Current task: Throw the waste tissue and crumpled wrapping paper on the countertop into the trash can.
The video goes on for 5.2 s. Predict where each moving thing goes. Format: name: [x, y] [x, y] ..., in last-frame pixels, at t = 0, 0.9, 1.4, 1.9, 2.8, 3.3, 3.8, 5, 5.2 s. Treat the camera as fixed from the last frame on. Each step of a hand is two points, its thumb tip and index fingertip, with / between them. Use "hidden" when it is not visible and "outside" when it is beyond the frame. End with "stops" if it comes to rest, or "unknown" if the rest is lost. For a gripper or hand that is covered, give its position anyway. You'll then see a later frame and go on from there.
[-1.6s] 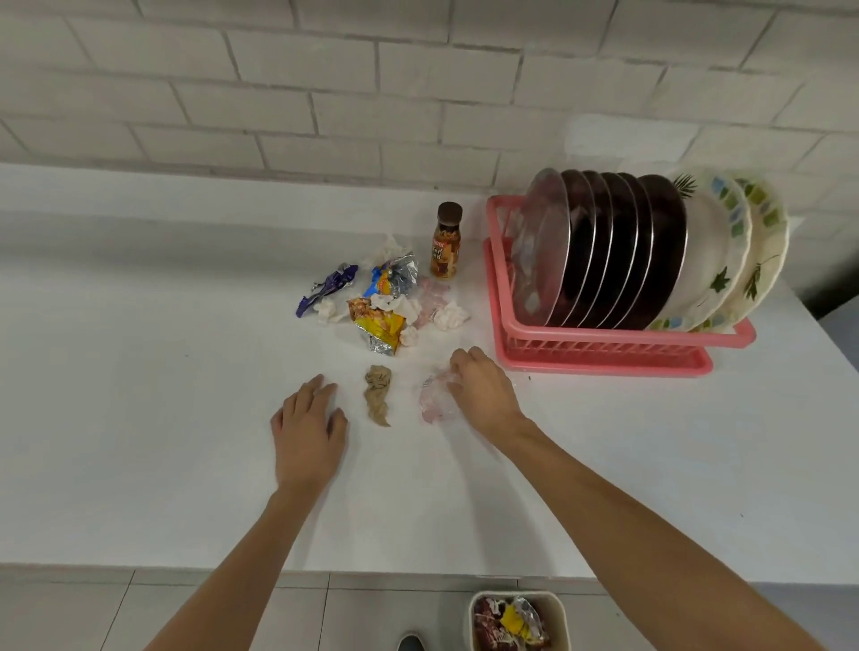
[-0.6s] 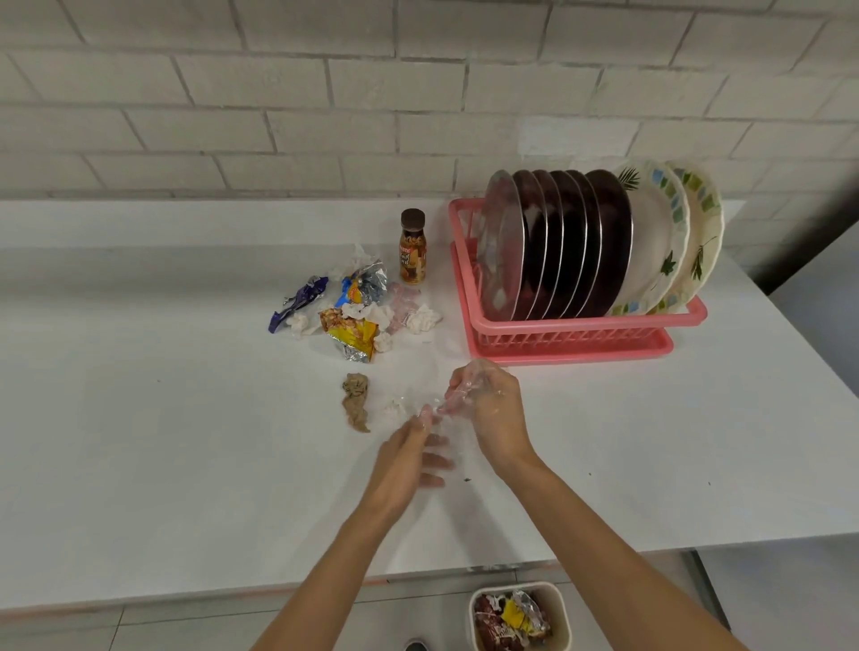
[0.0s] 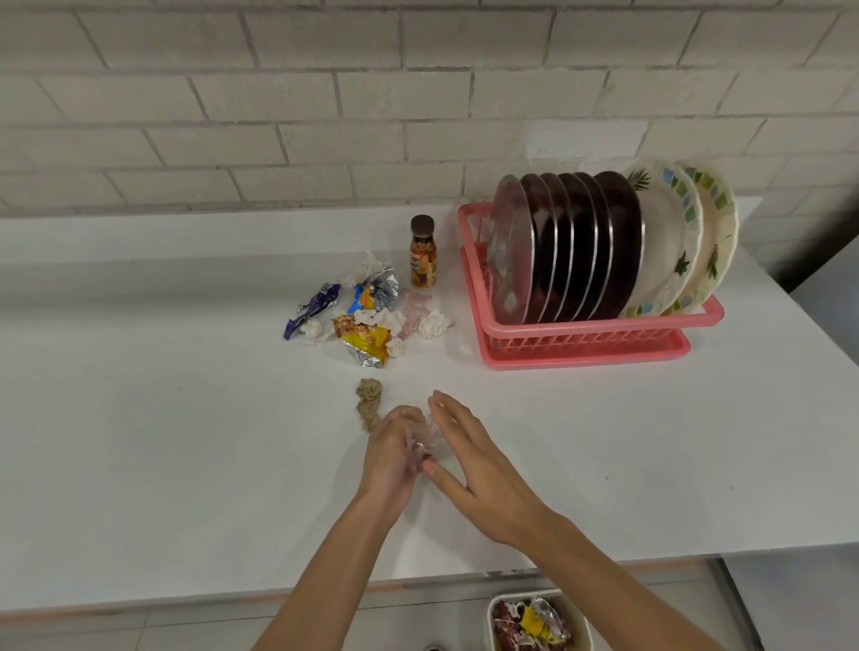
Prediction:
clear pinkish plastic wrapper: [419, 440] [323, 434] [304, 432] [302, 429] [310, 437] hidden hidden hidden hidden
crumpled white tissue: [407, 413] [407, 413] [408, 413] [357, 404] [418, 417] [490, 478] hidden [593, 650] [584, 642]
crumpled brown paper: [369, 400] [369, 400] [369, 400] [384, 414] [411, 442] hidden hidden hidden hidden
left hand: [418, 440]/[429, 423] [339, 412]/[339, 445] [326, 414]/[307, 450] [317, 407]/[301, 447] [334, 409]/[310, 454] [379, 492]/[377, 526] [604, 630]/outside [539, 643]/[533, 639] [527, 641]/[533, 645]
right hand: [424, 457]/[426, 397] [404, 466]/[393, 433] [403, 425]/[400, 407] [352, 410]/[352, 392] [394, 406]/[405, 444] [465, 469]/[480, 504] [680, 613]/outside outside [570, 635]/[567, 639]

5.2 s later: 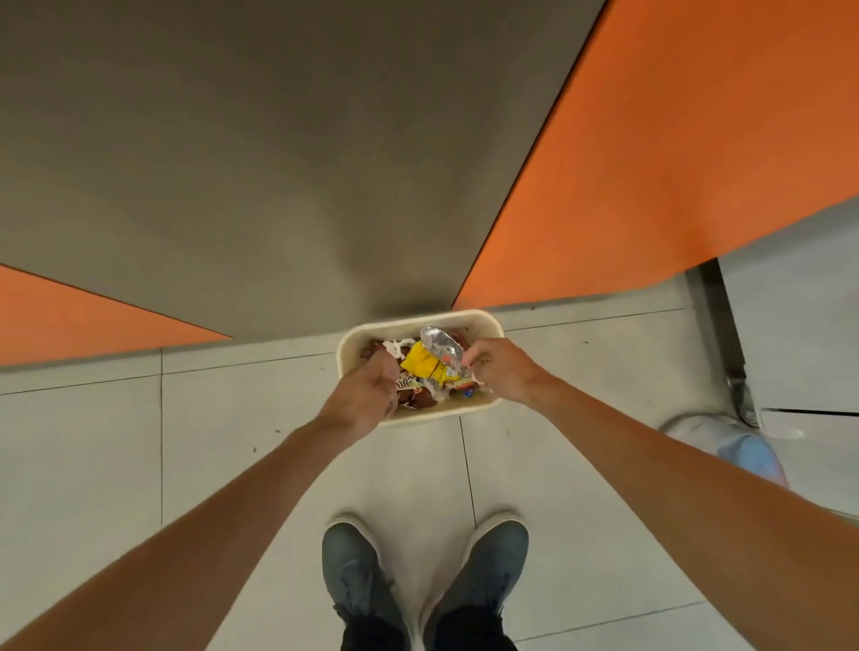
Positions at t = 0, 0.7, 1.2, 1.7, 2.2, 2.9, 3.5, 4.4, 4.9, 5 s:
clear pinkish plastic wrapper: hidden [405, 371] [395, 355] [395, 357] [392, 359] stops
crumpled white tissue: [484, 369] [455, 345] [455, 345] [455, 345] hidden hidden hidden hidden hidden hidden
left hand: [389, 380]/[399, 384] [393, 404]/[415, 372] [400, 371]/[394, 365] [392, 368]/[404, 358] [384, 381]/[400, 364] unknown
right hand: [468, 366]/[460, 372] [453, 399]/[448, 354] [461, 378]/[453, 363] [470, 392]/[450, 359] [457, 377]/[435, 368] unknown

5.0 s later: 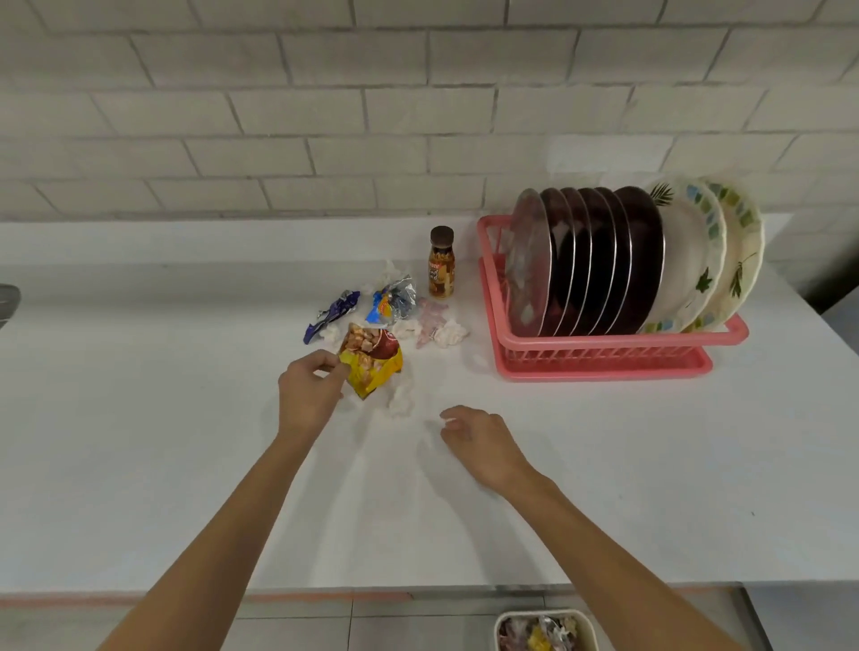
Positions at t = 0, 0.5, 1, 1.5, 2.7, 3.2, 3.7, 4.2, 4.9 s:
yellow and red snack wrapper: [370, 358] [445, 408] [482, 408] [481, 416] [479, 423] [487, 470] [513, 542] outside outside
crumpled white tissue: [400, 399] [385, 360] [385, 360] [385, 360] [429, 421] [426, 456] [469, 534] [521, 609] outside
left hand: [344, 367]/[346, 373] [437, 433]/[447, 430] [394, 433]/[415, 423] [421, 411]/[392, 358] [435, 422]/[427, 425] [430, 465]/[440, 459] [464, 558]/[477, 534] outside outside
right hand: [445, 433]/[440, 418] [426, 387]/[438, 367] [477, 408]/[467, 381] [471, 403]/[486, 434] [478, 416]/[482, 427] [472, 468]/[478, 482] [492, 540]/[502, 559] outside outside

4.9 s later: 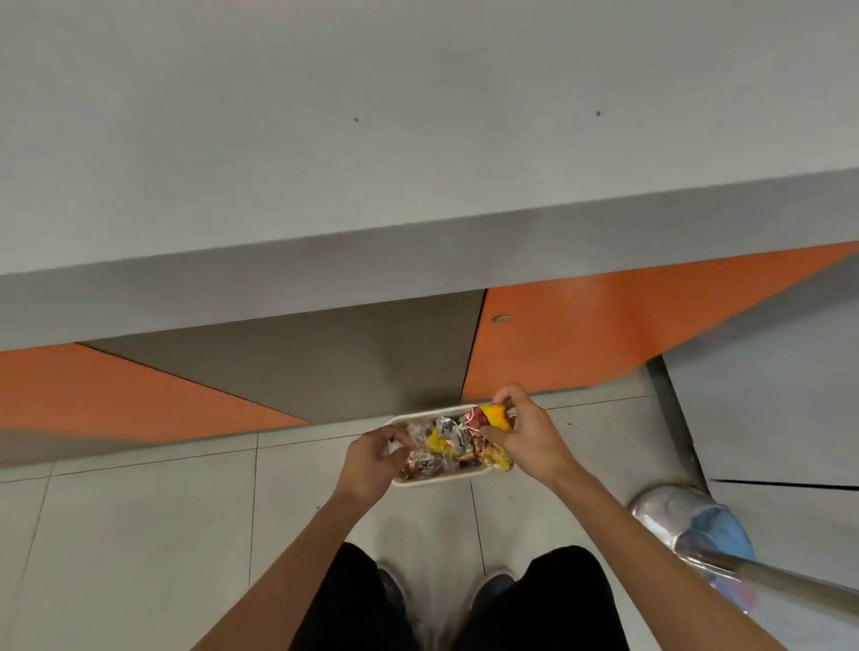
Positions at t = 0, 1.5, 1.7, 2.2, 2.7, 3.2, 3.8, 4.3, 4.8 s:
yellow and red snack wrapper: [491, 432] [429, 467] [431, 464] [432, 459] [433, 458] [427, 459] [405, 491] stops
crumpled white tissue: [395, 446] hidden hidden hidden hidden hidden [402, 470] stops
left hand: [405, 455]/[414, 456] [429, 458]/[431, 441] [430, 457]/[436, 434] [428, 451]/[430, 438] [435, 452]/[439, 444] [432, 443]/[436, 428] [414, 399]/[423, 385] [324, 439]/[268, 271] unknown
right hand: [480, 431]/[495, 410] [435, 440]/[439, 441] [450, 450]/[452, 437] [443, 447]/[455, 451] [446, 450]/[454, 450] [449, 439]/[447, 437] [447, 395]/[442, 374] [374, 406]/[387, 279] unknown

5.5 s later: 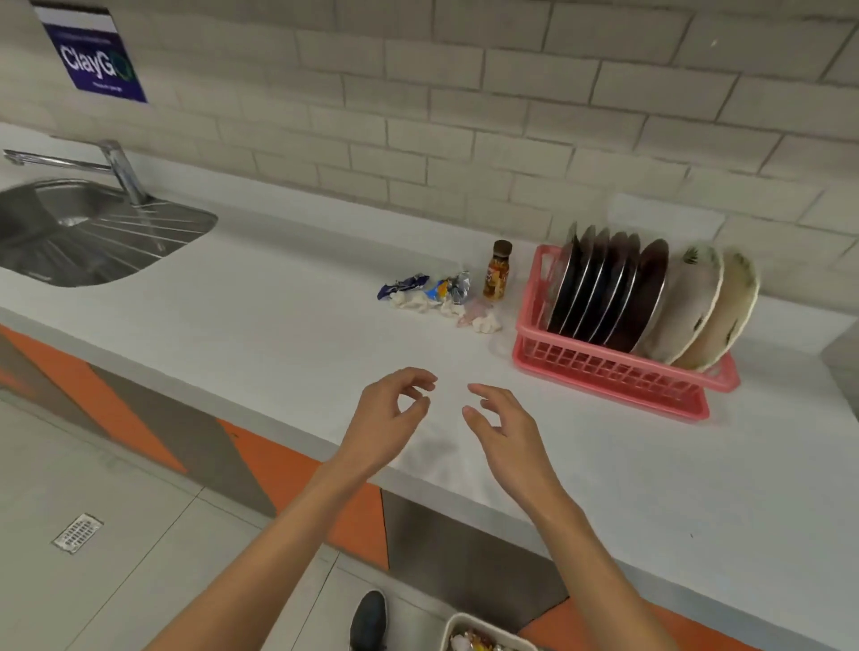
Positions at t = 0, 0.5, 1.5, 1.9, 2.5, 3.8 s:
purple foil wrapper: [403, 286] [404, 278] [388, 291] [392, 309] [407, 302] [443, 350]
blue and silver foil wrapper: [450, 289] [450, 289] [436, 284] [442, 285] [451, 278] [464, 342]
left hand: [423, 394]/[437, 379] [381, 287]/[394, 285] [374, 279]/[388, 267] [374, 288]/[390, 288] [412, 285]/[410, 286] [458, 317]/[449, 336]
right hand: [466, 403]/[464, 381] [437, 312]/[443, 298] [442, 299]/[450, 282] [447, 298]/[453, 280] [455, 289]/[459, 271] [460, 317]/[462, 348]

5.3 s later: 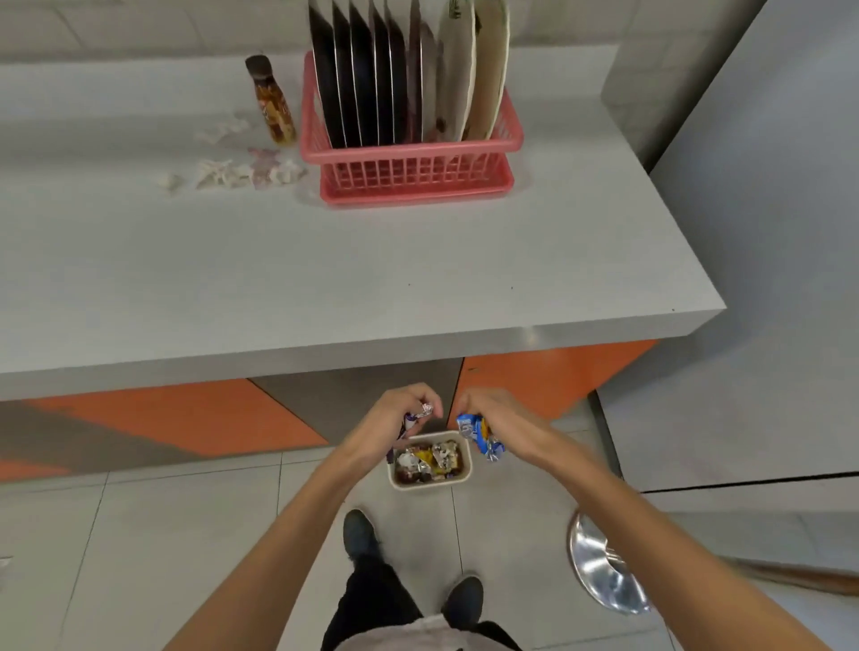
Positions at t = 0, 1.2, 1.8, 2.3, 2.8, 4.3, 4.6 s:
purple foil wrapper: [409, 421] [411, 455] [415, 447] [406, 487] [419, 480] [411, 473] [411, 473]
blue and silver foil wrapper: [479, 435] [456, 455] [438, 462] [441, 462] stops
left hand: [422, 409]/[438, 419] [417, 451]/[430, 451] [429, 441]/[428, 432] [417, 463]/[424, 451] [423, 470]/[423, 463] [418, 424]/[421, 427] [415, 407]/[421, 404]
right hand: [467, 403]/[464, 427] [452, 460]/[461, 446] [444, 462]/[433, 448] [444, 465]/[443, 449] [440, 462]/[433, 463] [428, 425]/[427, 432] [424, 401]/[423, 407]

